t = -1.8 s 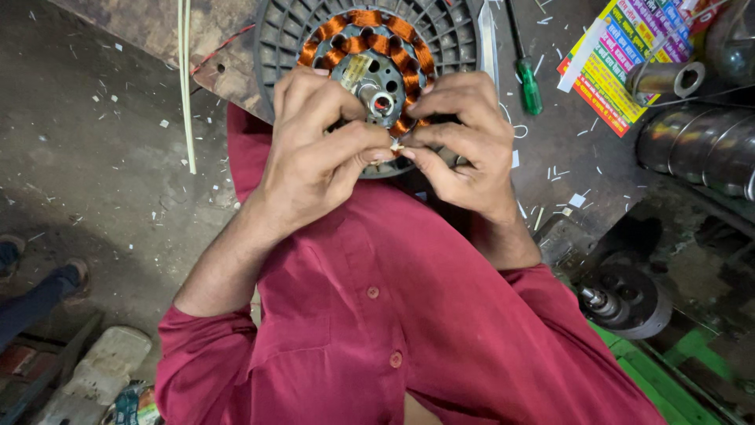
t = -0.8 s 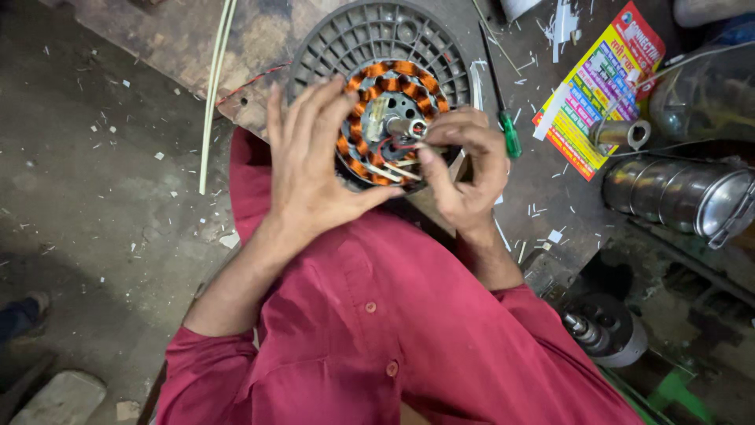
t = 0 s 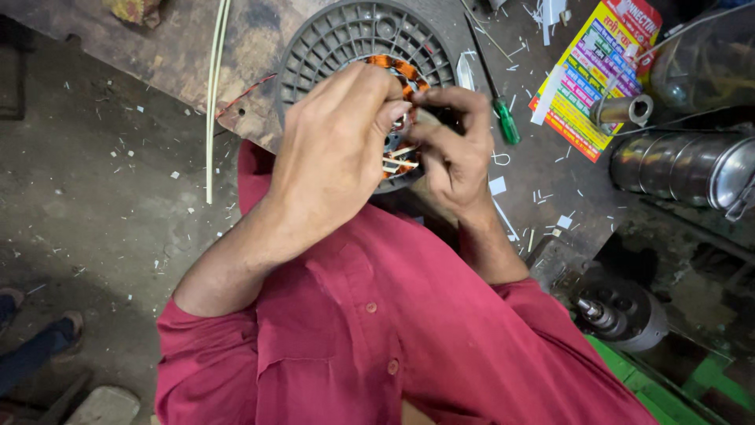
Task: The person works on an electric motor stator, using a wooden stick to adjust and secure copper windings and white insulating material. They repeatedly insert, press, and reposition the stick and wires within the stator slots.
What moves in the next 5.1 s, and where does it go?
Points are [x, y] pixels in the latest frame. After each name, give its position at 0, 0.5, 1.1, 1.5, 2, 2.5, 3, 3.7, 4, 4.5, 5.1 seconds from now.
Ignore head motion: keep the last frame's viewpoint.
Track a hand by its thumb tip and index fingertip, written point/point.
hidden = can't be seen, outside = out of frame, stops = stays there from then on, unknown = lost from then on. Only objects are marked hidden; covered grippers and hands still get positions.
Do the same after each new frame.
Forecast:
copper-wound motor stator with shaft and lead wires: [383, 116] [393, 116] [386, 116] [384, 118] [376, 116] [378, 113] [379, 109] [393, 115] [385, 115] [375, 116] [362, 112]
left hand: [395, 108]/[388, 104] [411, 110]/[385, 104] [400, 106]/[388, 107] [382, 102]/[380, 104] [412, 125]/[391, 112] [421, 147]/[405, 134] [423, 161]/[433, 146] [397, 108]/[400, 85] [401, 124]/[397, 108] [394, 110]/[373, 98] [400, 124]/[364, 114]
right hand: [427, 141]/[416, 130] [407, 150]/[415, 145] [393, 154]/[407, 145] [394, 143]/[409, 135] [384, 172]/[399, 156] [391, 146]/[402, 117] [419, 145]/[419, 123] [409, 146]/[403, 125] [409, 148]/[408, 131] [394, 147]/[392, 127] [384, 156]/[388, 135]

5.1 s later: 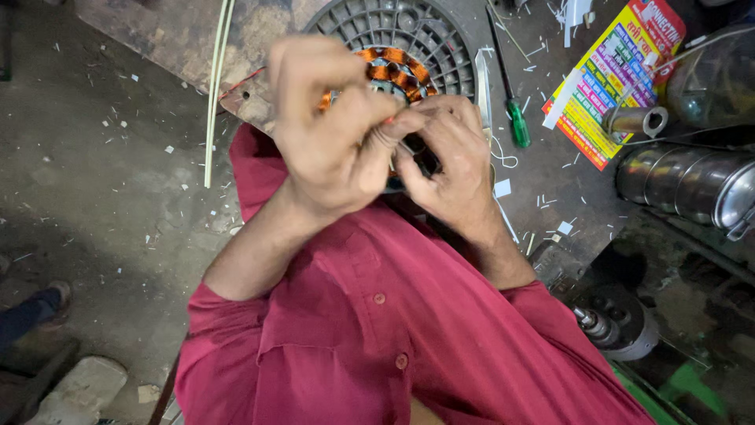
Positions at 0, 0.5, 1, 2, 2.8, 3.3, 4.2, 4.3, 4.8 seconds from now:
copper-wound motor stator with shaft and lead wires: [380, 106] [381, 105] [390, 104] [403, 116] [409, 88] [403, 105] [398, 128] [398, 131] [407, 139]
left hand: [423, 124]/[384, 112] [431, 125]/[392, 115] [428, 117]/[400, 105] [452, 119]/[418, 98] [432, 130]/[426, 102] [432, 96]/[424, 36] [348, 62]/[404, 22] [356, 69]/[409, 30] [380, 88]/[414, 35]
right hand: [399, 153]/[405, 131] [402, 134]/[406, 119] [390, 136]/[406, 117] [385, 148]/[427, 108] [539, 114]/[552, 87] [484, 134]/[499, 116] [363, 236]/[406, 189] [366, 235]/[397, 188] [368, 241]/[397, 230]

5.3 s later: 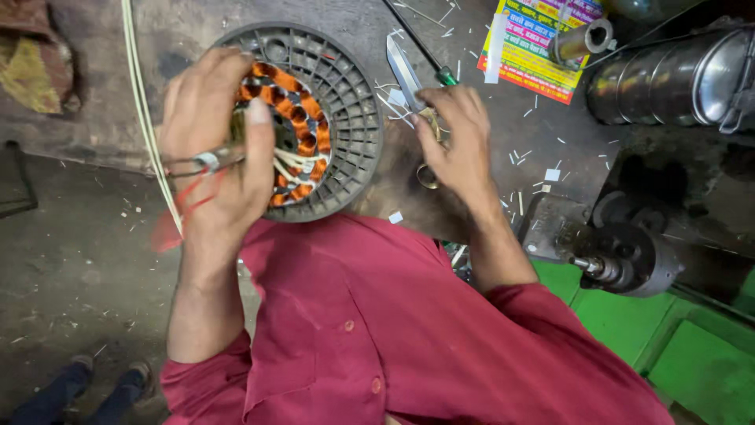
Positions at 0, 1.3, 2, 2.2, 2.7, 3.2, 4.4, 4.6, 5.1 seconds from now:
copper-wound motor stator with shaft and lead wires: [262, 135] [274, 131] [274, 131] [274, 131] [274, 131] [274, 131] [312, 187] [322, 183] [317, 175]
length of white binding string: hidden [469, 116] [441, 139] [401, 116] [358, 215] hidden [372, 184] [379, 185] hidden
left hand: [252, 110]/[240, 74] [350, 232]/[339, 213] [353, 184]/[359, 183] [307, 197]/[311, 199] [330, 241]/[326, 238] [256, 262]/[126, 198] [296, 217]/[332, 197] [311, 215]/[335, 201] [292, 232]/[296, 176]
right hand: [414, 121]/[422, 93] [475, 121]/[465, 113] [563, 128]/[547, 115] [561, 88]/[557, 71] [366, 228]/[354, 206] [333, 157]/[330, 146] [374, 186]/[364, 171] [385, 190]/[369, 176] [359, 191]/[359, 184]

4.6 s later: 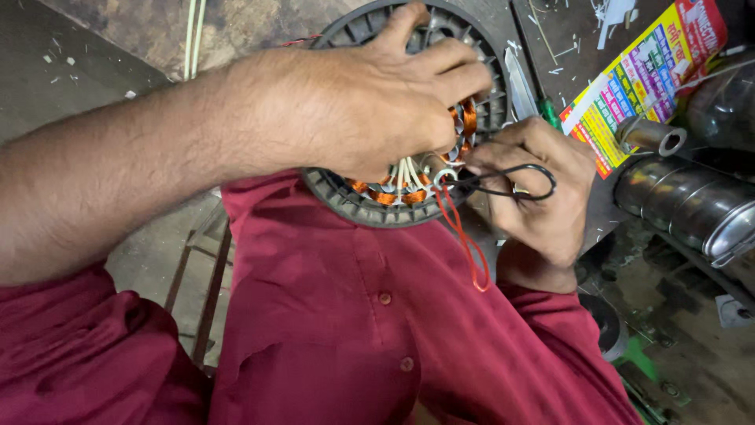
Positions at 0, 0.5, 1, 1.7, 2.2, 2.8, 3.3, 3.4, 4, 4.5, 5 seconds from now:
copper-wound motor stator with shaft and lead wires: [403, 132] [417, 123] [417, 89] [411, 82] [400, 77] [405, 79] [397, 82] [399, 83] [401, 81] [395, 70] [395, 70]
length of white binding string: [452, 163] hidden hidden hidden hidden hidden hidden hidden [363, 68] [365, 88] [350, 193]
left hand: [376, 161]/[411, 159] [366, 176]/[423, 118] [387, 163]/[397, 119] [379, 153]/[373, 125] [375, 124]/[360, 122] [355, 102]/[362, 81] [365, 111]/[383, 87] [377, 110]/[389, 92] [340, 67]/[330, 57] [339, 90]/[336, 81] [390, 124]/[389, 98]
right hand: [474, 174]/[472, 154] [444, 162]/[454, 155] [422, 136]/[425, 103] [428, 132]/[431, 112] [422, 139]/[418, 109] [423, 128]/[426, 97] [418, 124]/[422, 105] [418, 126]/[422, 107] [395, 159]/[392, 114] [421, 184]/[422, 144] [328, 404]/[281, 404]

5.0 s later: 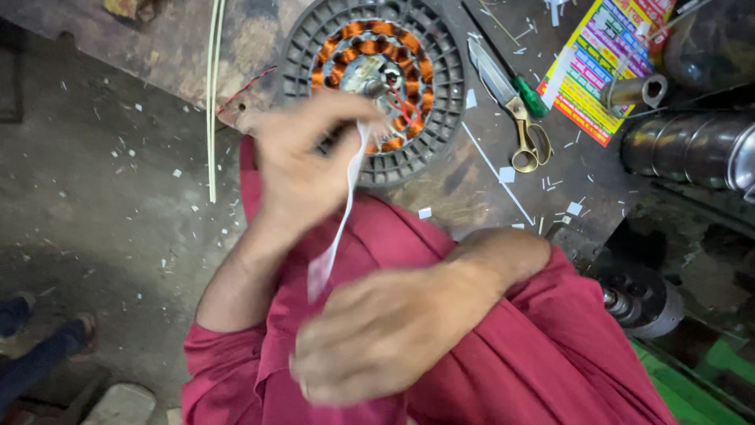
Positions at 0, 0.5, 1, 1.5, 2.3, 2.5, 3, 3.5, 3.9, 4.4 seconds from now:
length of white binding string: [350, 189] [360, 161] [371, 139] [375, 128] [388, 123] [381, 115] [381, 120] [365, 114] [382, 124] [379, 124]
left hand: [376, 131]/[370, 110] [376, 152]/[366, 153] [374, 127]/[366, 135] [302, 143]/[286, 142] [343, 161]/[326, 170] [336, 146]/[316, 157] [289, 159]/[285, 149] [390, 188]/[373, 183] [387, 176]/[333, 111] [396, 161]/[333, 57]
right hand: [360, 382]/[317, 382] [398, 154]/[398, 151] [392, 156]/[409, 120] [477, 115]/[478, 119] [510, 130]/[494, 149] [503, 125]/[491, 144] [501, 128]/[492, 134] [395, 184]/[397, 169] [445, 123]/[452, 118] [420, 121]/[427, 108]

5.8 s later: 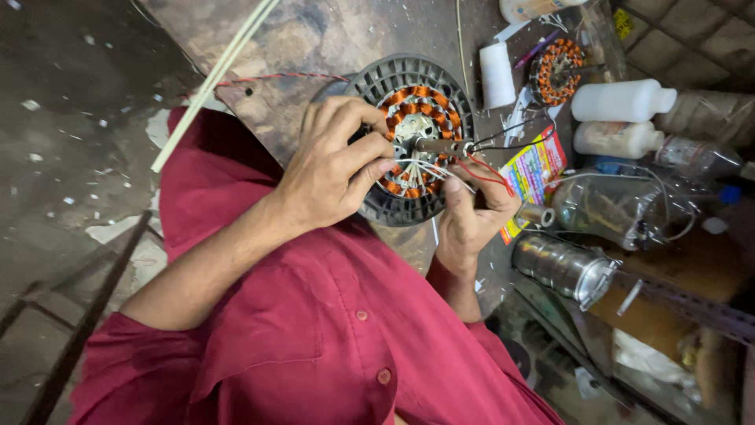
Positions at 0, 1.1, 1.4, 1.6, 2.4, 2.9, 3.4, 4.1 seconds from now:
copper-wound motor stator with shaft and lead wires: [410, 142] [413, 147] [409, 145] [408, 146] [387, 131] [371, 132] [405, 175] [402, 173]
length of white binding string: [419, 165] [417, 172] [418, 174] [420, 175] [351, 122] [398, 188] [408, 186] [418, 184]
left hand: [395, 167]/[386, 158] [405, 209]/[409, 128] [383, 199]/[401, 118] [407, 179]/[408, 93] [358, 66]/[442, 75] [365, 71]/[417, 89] [458, 169]/[466, 114] [408, 96]/[364, 124]
right hand: [456, 179]/[469, 163] [416, 175]/[426, 170] [391, 191]/[403, 156] [410, 232]/[432, 162] [387, 198]/[410, 206] [430, 229]/[442, 215] [392, 222]/[417, 158] [427, 194]/[402, 183]

